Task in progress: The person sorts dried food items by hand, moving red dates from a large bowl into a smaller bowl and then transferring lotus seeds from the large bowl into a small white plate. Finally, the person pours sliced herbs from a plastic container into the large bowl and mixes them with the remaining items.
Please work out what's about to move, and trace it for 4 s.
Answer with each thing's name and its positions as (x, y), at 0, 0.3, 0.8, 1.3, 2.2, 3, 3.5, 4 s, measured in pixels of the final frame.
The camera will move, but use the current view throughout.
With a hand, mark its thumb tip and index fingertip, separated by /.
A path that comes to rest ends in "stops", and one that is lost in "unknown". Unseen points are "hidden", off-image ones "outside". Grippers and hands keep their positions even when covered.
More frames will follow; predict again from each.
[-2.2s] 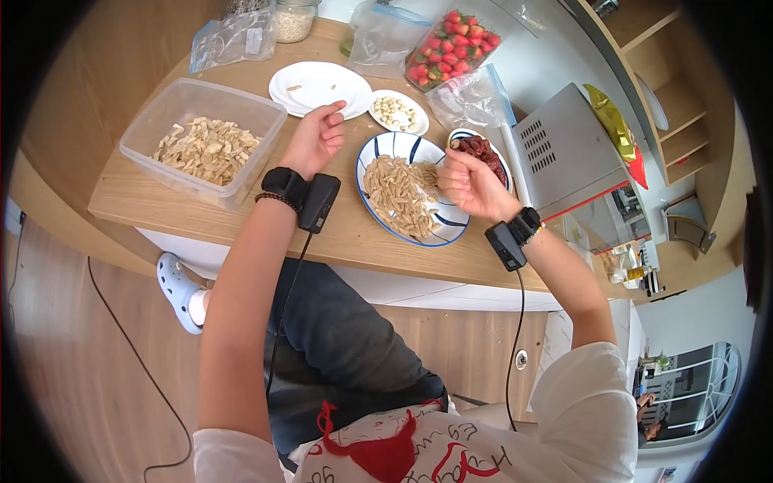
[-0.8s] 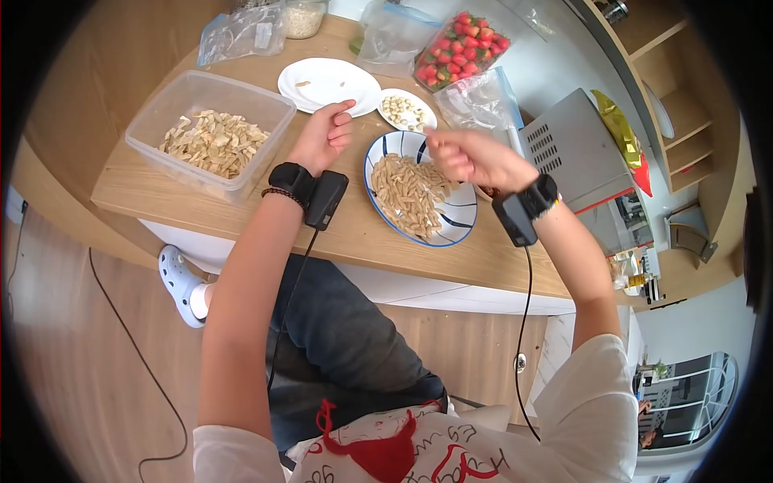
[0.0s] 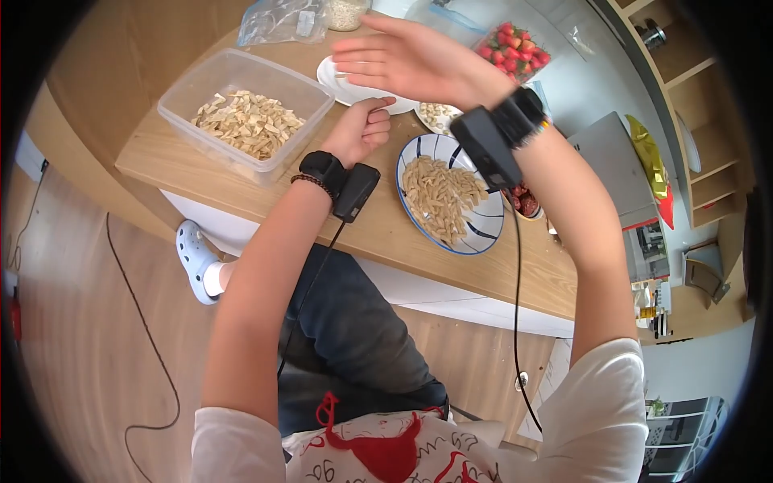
small bunch of pale dried herb slices: hidden hidden (437, 185) (452, 177) (439, 191) hidden hidden (463, 178)
right hand: (362, 24)/(338, 52) (447, 147)/(437, 140) (440, 195)/(436, 184) (459, 182)/(455, 175) (442, 189)/(447, 182) (438, 189)/(432, 186) (433, 187)/(434, 187) (466, 157)/(474, 174)

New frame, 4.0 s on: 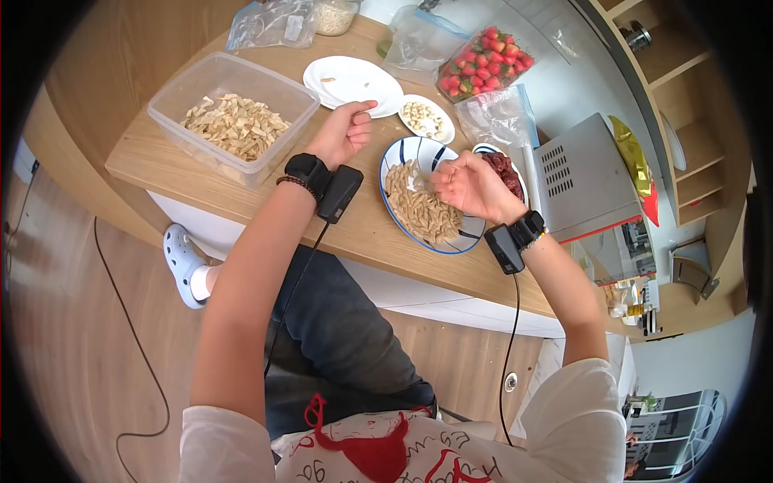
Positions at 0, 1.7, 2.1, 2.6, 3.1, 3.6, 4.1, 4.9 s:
small bunch of pale dried herb slices: (444, 179) hidden hidden hidden (466, 163) hidden hidden hidden
right hand: (448, 158)/(456, 174) (421, 197)/(428, 193) (420, 200)/(427, 195) (426, 190)/(437, 188) (473, 145)/(474, 149) (408, 190)/(411, 192) (404, 198)/(407, 198) (414, 218)/(419, 209)

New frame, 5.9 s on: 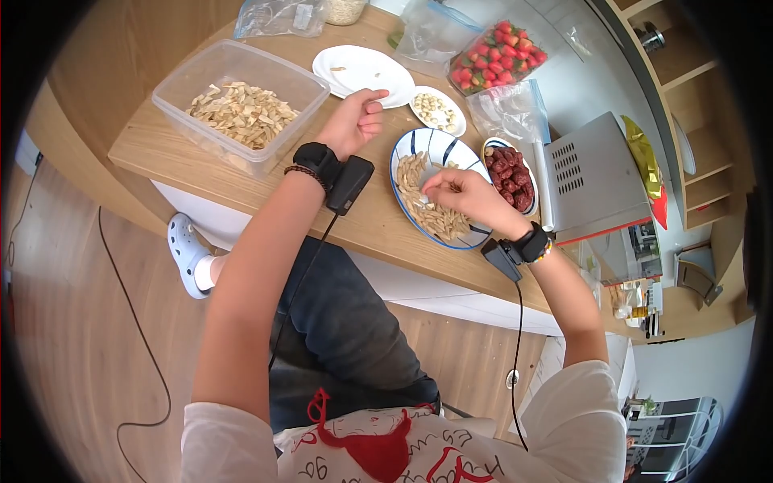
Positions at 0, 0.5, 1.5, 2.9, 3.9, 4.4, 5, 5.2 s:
right hand: (430, 196)/(428, 194) (422, 185)/(424, 181) (445, 158)/(443, 162) (453, 183)/(451, 190) (446, 170)/(431, 184) (446, 164)/(434, 188) (463, 167)/(458, 185) (460, 185)/(465, 188)

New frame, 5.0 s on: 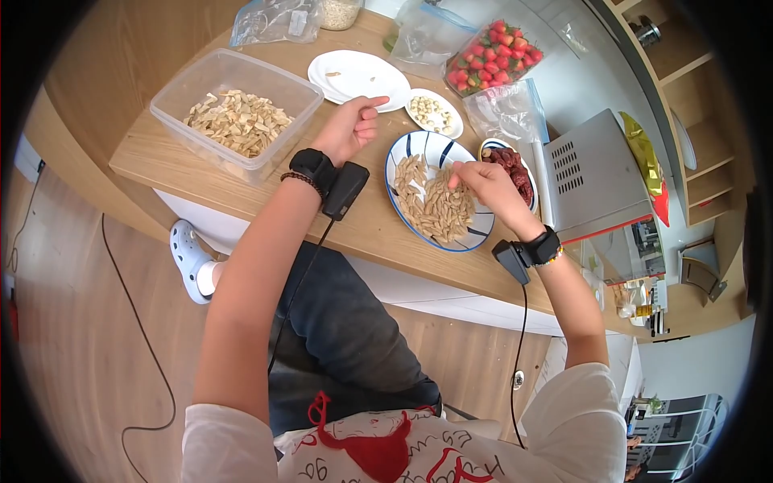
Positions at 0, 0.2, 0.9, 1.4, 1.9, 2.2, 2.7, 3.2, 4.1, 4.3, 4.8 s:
small bunch of pale dried herb slices: hidden hidden hidden (493, 171) (454, 196) (458, 195) hidden hidden (482, 175) hidden hidden
right hand: (457, 169)/(454, 187) (456, 187)/(462, 190) (447, 201)/(451, 200) (495, 156)/(489, 162) (459, 200)/(464, 192) (462, 201)/(467, 195) (461, 201)/(464, 200) (456, 201)/(457, 193) (484, 160)/(479, 168) (461, 188)/(451, 196) (456, 215)/(438, 213)

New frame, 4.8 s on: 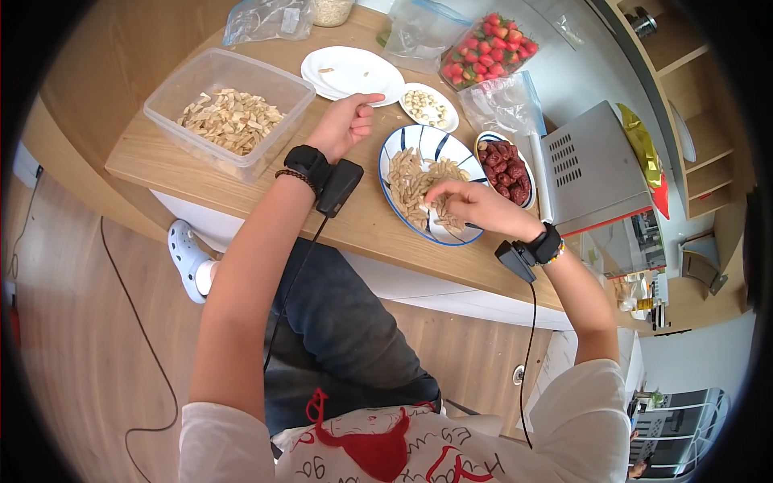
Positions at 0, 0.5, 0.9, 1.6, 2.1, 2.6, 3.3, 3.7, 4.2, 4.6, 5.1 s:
small bunch of pale dried herb slices: hidden hidden hidden hidden (473, 168) (422, 191) (444, 178) (458, 171) (266, 69) hidden hidden
right hand: (451, 208)/(433, 206) (446, 203)/(441, 205) (431, 209)/(434, 198) (429, 206)/(436, 198) (483, 146)/(485, 158) (428, 194)/(424, 191) (455, 172)/(453, 175) (454, 148)/(445, 150) (247, 37)/(248, 61) (414, 124)/(401, 123) (441, 200)/(438, 188)

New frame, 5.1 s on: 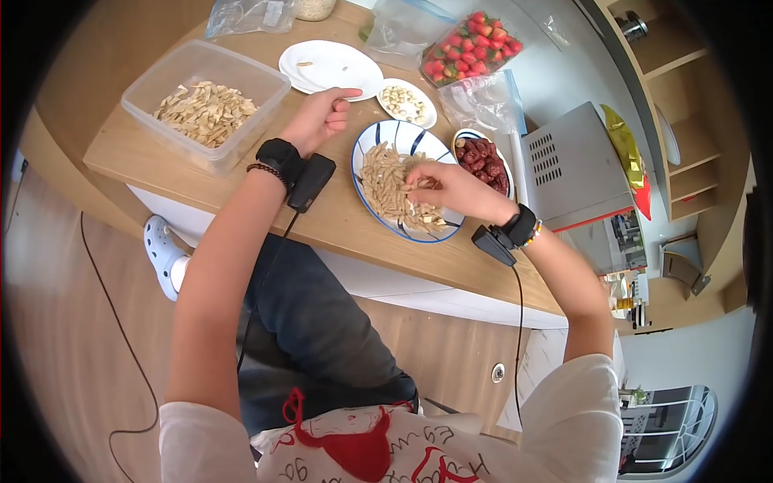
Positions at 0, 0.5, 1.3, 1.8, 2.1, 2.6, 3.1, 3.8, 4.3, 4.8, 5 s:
small bunch of pale dried herb slices: hidden hidden (429, 192) (443, 180) (423, 205) (472, 177) (404, 184) (406, 182) (409, 186) stops
right hand: (416, 196)/(412, 184) (433, 220)/(430, 195) (437, 199)/(433, 191) (448, 183)/(443, 187) (429, 208)/(431, 204) (475, 160)/(462, 161) (411, 189)/(408, 179) (411, 189)/(410, 179) (434, 172)/(430, 174) (417, 194)/(417, 188) (413, 198)/(415, 189)

